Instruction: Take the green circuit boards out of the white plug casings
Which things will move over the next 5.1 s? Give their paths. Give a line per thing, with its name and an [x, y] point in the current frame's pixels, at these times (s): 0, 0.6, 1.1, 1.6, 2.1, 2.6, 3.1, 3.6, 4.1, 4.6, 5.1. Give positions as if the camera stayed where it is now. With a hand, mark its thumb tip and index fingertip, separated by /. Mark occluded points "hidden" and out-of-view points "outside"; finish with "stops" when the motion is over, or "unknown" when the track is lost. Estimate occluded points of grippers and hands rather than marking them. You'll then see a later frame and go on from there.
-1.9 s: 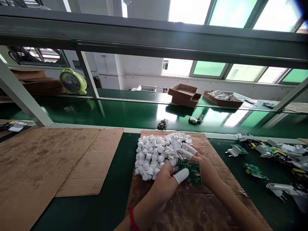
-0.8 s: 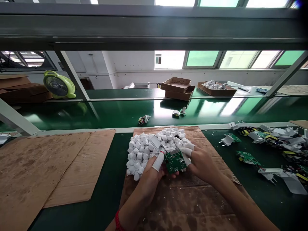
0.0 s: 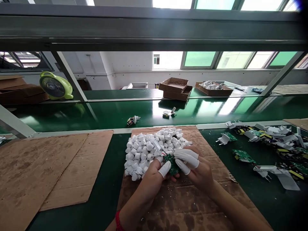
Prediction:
left hand: [172, 161]/[175, 159] [175, 167]/[176, 161] [175, 166]/[174, 157] [178, 172]/[174, 161] [183, 175]/[174, 163] [182, 173]/[176, 161] [183, 169]/[179, 153] [181, 168]/[176, 158] [181, 169]/[175, 161] [182, 167]/[176, 159] [182, 165]/[179, 154]
right hand: [181, 161]/[175, 156] [182, 163]/[176, 159] [177, 159]/[174, 140] [173, 165]/[165, 149] [173, 170]/[166, 161] [174, 169]/[167, 161] [173, 168]/[167, 159] [171, 165]/[168, 162] [174, 163]/[166, 158] [174, 161]/[170, 167] [175, 162]/[166, 161]

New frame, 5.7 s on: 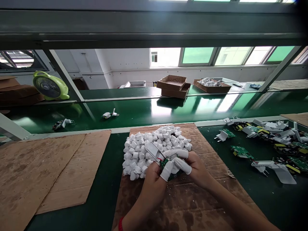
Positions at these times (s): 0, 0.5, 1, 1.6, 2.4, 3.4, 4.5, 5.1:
soft white putty pad: [175, 167] [176, 167] [174, 167] [171, 162] [171, 161] [172, 161] [174, 162] [175, 163]
left hand: [175, 163]/[175, 155] [179, 165]/[179, 162] [185, 175]/[181, 156] [180, 170]/[171, 157] [179, 167]/[169, 159] [174, 163]/[171, 159] [171, 159]/[173, 157] [180, 167]/[178, 157]
right hand: [172, 163]/[164, 158] [171, 164]/[165, 161] [172, 164]/[168, 167] [169, 165]/[169, 167] [170, 164]/[170, 170] [173, 158]/[170, 167] [174, 157]/[169, 165] [177, 158]/[169, 163]

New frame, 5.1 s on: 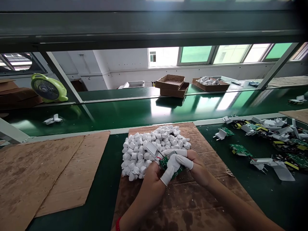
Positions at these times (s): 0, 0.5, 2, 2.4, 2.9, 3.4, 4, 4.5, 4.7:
green circuit board with white plug: [170, 164] [168, 164] [165, 165] [165, 166] [166, 162] [175, 158] [164, 156] [151, 152] [152, 152]
soft white putty pad: [173, 162] [172, 160] [169, 164] [168, 164] [167, 161] [173, 158] [165, 153] [153, 150] [155, 151]
left hand: [178, 167]/[176, 157] [172, 163]/[172, 160] [171, 158]/[169, 148] [171, 159]/[172, 156] [165, 155]/[165, 153] [168, 159]/[167, 151] [155, 150]/[168, 148] [147, 151]/[153, 139] [150, 149]/[156, 141]
right hand: [175, 157]/[167, 163] [171, 165]/[166, 164] [167, 173]/[167, 170] [170, 168]/[168, 171] [167, 174]/[165, 155] [175, 166]/[175, 149] [178, 156]/[168, 143] [168, 162]/[168, 159] [164, 165]/[162, 158]

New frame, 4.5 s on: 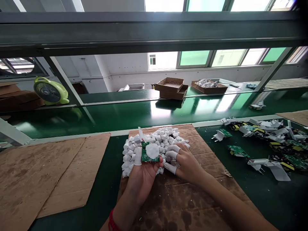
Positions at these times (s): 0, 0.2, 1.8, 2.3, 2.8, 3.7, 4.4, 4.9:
green circuit board with white plug: [151, 153] [152, 153] hidden hidden [157, 166] [175, 176] [185, 191] [186, 197]
soft white putty pad: [153, 151] [154, 152] hidden hidden [162, 162] hidden hidden hidden
small white putty piece: hidden hidden hidden hidden hidden [181, 153] [190, 183] [191, 190]

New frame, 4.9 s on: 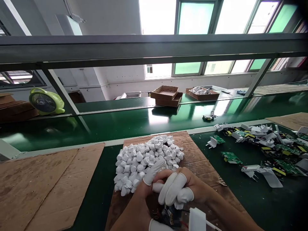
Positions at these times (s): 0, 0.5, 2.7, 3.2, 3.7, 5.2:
green circuit board with white plug: [169, 212] [170, 220] [82, 165] stops
green circuit board with white plug: [231, 158] [231, 158] [231, 158] hidden hidden [149, 160]
left hand: outside/[171, 177] outside/[169, 169] unknown
right hand: [181, 200]/[169, 199] [187, 224]/[172, 215] [180, 150]/[178, 154] [212, 158]/[207, 150] [223, 155]/[216, 151] [169, 176]/[162, 178]

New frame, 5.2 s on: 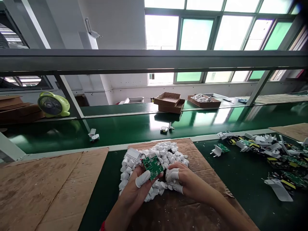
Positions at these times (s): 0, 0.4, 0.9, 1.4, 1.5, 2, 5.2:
green circuit board with white plug: [154, 167] [158, 171] [167, 176] [164, 174] [164, 174] [170, 183] [164, 192]
left hand: [149, 169]/[148, 152] [159, 177]/[162, 160] [173, 183]/[173, 172] [169, 178]/[167, 162] [170, 178]/[167, 163] [181, 196]/[171, 165] [170, 196]/[165, 178]
right hand: [175, 184]/[168, 186] [175, 177]/[164, 173] [171, 170]/[168, 167] [183, 164]/[175, 153] [183, 164]/[175, 154] [178, 180]/[173, 176] [178, 199]/[162, 168]

